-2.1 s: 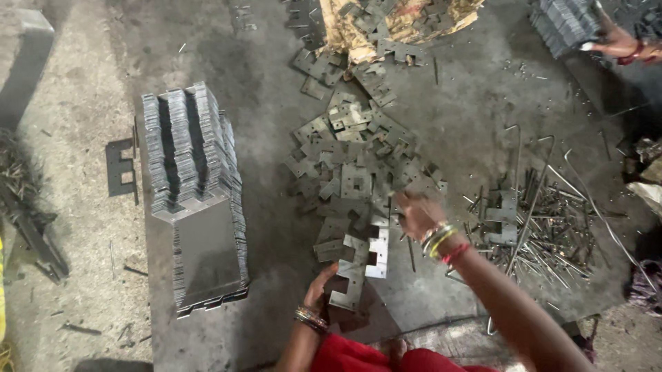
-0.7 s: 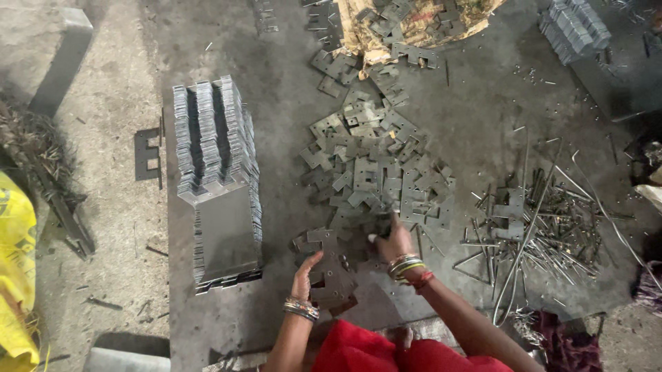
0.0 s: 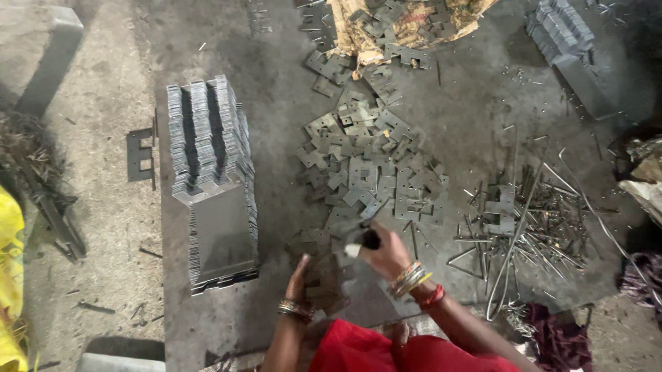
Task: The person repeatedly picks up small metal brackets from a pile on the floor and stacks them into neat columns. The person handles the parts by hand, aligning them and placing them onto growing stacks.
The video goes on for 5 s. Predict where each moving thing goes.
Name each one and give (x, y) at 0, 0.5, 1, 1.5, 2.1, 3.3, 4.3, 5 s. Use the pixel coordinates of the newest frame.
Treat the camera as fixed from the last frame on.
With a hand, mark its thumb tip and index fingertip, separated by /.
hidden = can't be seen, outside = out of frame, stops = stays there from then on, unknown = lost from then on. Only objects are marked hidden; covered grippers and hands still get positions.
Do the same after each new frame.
first bunch of notched metal brackets: (323, 277) (329, 279) (337, 281) (343, 280) (345, 281) (347, 279) (342, 278) (231, 225)
left hand: (304, 258)/(323, 258) (306, 254)/(311, 249) (314, 253)/(322, 248) (323, 257)/(331, 251) (331, 256)/(346, 259) (332, 256)/(342, 258) (329, 255)/(348, 257) (216, 250)/(226, 208)
right hand: (356, 248)/(365, 231) (403, 277)/(400, 238) (385, 274)/(375, 260) (424, 192)/(428, 172) (413, 204)/(425, 183) (447, 206)/(468, 188) (377, 263)/(366, 251) (364, 245)/(344, 218)

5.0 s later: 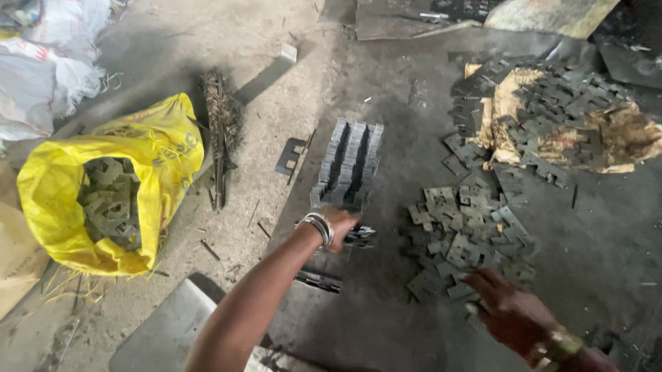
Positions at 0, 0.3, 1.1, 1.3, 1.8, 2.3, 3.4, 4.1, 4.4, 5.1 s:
first bunch of notched metal brackets: (354, 234) (338, 229) (333, 203) (334, 203) (332, 197) (333, 197) (349, 206) hidden hidden hidden
second bunch of notched metal brackets: hidden hidden hidden hidden hidden hidden (510, 290) (514, 293) (476, 306) (457, 311)
left hand: (335, 247)/(355, 219) (327, 249)/(336, 226) (320, 225)/(295, 190) (323, 229)/(309, 186) (320, 224)/(300, 179) (323, 219)/(295, 180) (503, 312)/(494, 293) (508, 302)/(499, 273) (485, 320)/(463, 309) (462, 323)/(461, 305)
right hand: (472, 308)/(462, 274) (359, 259)/(373, 215) (334, 220)/(365, 187) (329, 224)/(346, 192) (330, 220)/(359, 183) (352, 222)/(370, 182) (533, 289)/(547, 276) (543, 333)/(547, 322) (532, 360)/(540, 346) (530, 366)/(532, 352)

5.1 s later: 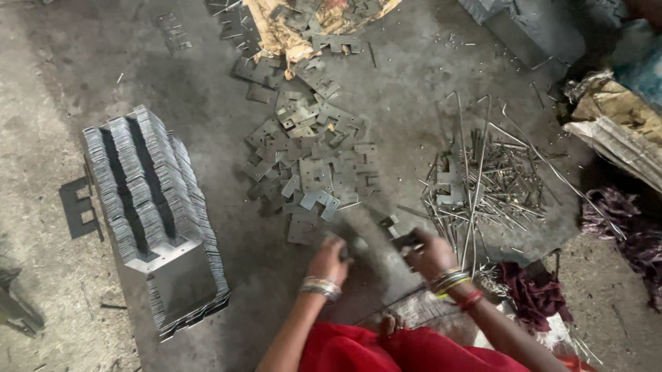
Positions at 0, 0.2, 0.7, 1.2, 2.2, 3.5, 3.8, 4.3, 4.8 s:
second bunch of notched metal brackets: (339, 249) (305, 239) (313, 254) (318, 255) (312, 266) (308, 266) (305, 282) (302, 277) (302, 266)
left hand: (348, 256)/(340, 241) (313, 248)/(303, 249) (322, 252)/(298, 246) (317, 250)/(316, 243) (315, 253)/(300, 248) (310, 257)/(298, 252) (301, 269)/(291, 271) (304, 269)/(288, 265) (302, 259)/(293, 249)
right hand: (408, 256)/(405, 242) (366, 288)/(360, 278) (442, 218)/(444, 211) (346, 230)/(342, 206) (366, 173)/(384, 156) (261, 159)/(259, 131) (280, 184)/(279, 150) (343, 198)/(342, 179) (346, 238)/(343, 209)

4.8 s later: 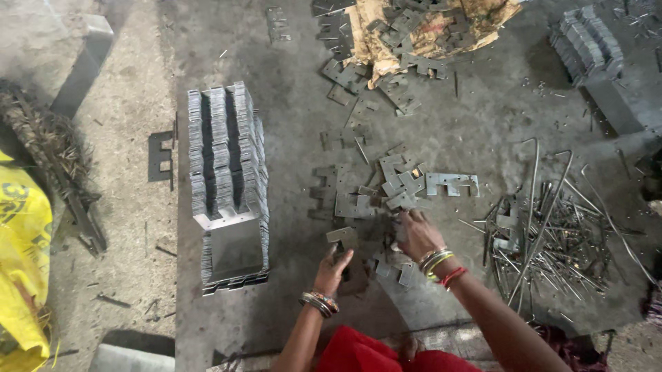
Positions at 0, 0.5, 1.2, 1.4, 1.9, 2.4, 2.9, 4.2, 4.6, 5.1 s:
second bunch of notched metal brackets: (348, 260) (348, 261) (346, 259) (342, 262) (333, 268) (331, 265) (333, 263) (333, 273) (326, 270) (344, 281)
left hand: (351, 254)/(341, 243) (338, 249)/(346, 248) (321, 239)/(343, 237) (313, 241)/(341, 237) (295, 249)/(328, 244) (302, 246)/(336, 249) (301, 246)/(337, 247) (296, 251)/(332, 248) (294, 250)/(320, 247) (323, 264)/(323, 247)
right hand: (399, 245)/(403, 216) (392, 266)/(383, 262) (391, 242)/(384, 226) (375, 227)/(370, 202) (369, 237)/(355, 223) (380, 226)/(379, 204) (390, 240)/(412, 219) (385, 259)/(368, 235) (376, 270)/(365, 259) (422, 239)/(406, 213)

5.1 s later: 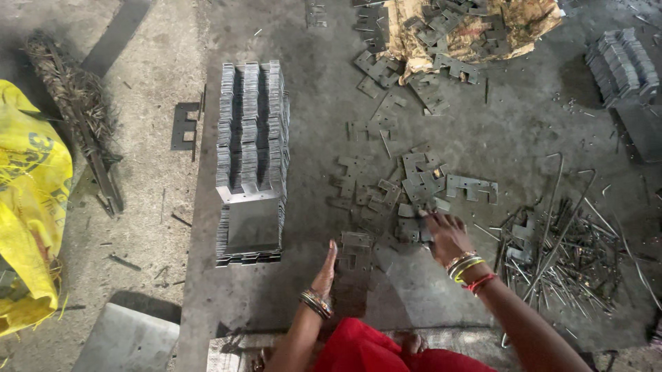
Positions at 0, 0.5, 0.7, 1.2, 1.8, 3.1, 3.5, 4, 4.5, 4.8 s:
second bunch of notched metal brackets: (353, 273) (350, 270) (353, 270) (338, 265) (346, 263) (358, 270) (366, 270) (402, 279) (385, 277) (389, 274)
left hand: (334, 253)/(335, 237) (326, 241)/(356, 245) (323, 240)/(357, 246) (311, 239)/(336, 239) (322, 236)/(354, 246) (348, 253)/(363, 261) (351, 251)/(368, 256) (384, 287)/(387, 279) (376, 258)/(372, 258) (349, 253)/(363, 247)
right hand: (437, 239)/(424, 212) (420, 244)/(415, 234) (394, 264)/(387, 255) (396, 270)/(383, 260) (411, 255)/(410, 231) (440, 255)/(464, 239) (399, 272)/(413, 251) (406, 295)/(420, 252) (403, 289)/(411, 259) (401, 285)/(417, 252)

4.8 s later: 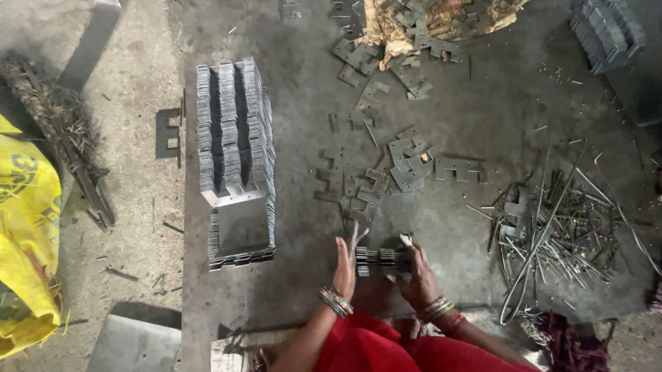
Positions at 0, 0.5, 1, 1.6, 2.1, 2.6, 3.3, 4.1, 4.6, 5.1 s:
second bunch of notched metal brackets: (381, 261) (393, 259) (397, 265) (263, 212) (238, 198) (227, 203) (227, 203) hidden hidden hidden
third bunch of notched metal brackets: hidden hidden hidden hidden hidden hidden (321, 160) (304, 212) (324, 220) (345, 223)
E-shaped metal bracket: (460, 169) (460, 169) (460, 169) (460, 169) (460, 169) (460, 169) (446, 163) hidden hidden hidden
left hand: (338, 244)/(353, 237) (389, 273)/(378, 241) (383, 278)/(378, 256) (278, 230)/(263, 205) (237, 221)/(233, 178) (331, 212)/(319, 192) (330, 181)/(310, 163) (314, 212)/(311, 199) (336, 220)/(317, 209) (344, 221)/(331, 216)
right hand: (392, 272)/(404, 238) (401, 270)/(410, 239) (396, 281)/(409, 241) (394, 280)/(410, 243) (391, 278)/(406, 242) (399, 254)/(406, 226) (460, 166)/(458, 160) (436, 167)/(429, 157) (429, 188)/(417, 178) (419, 201)/(411, 180)

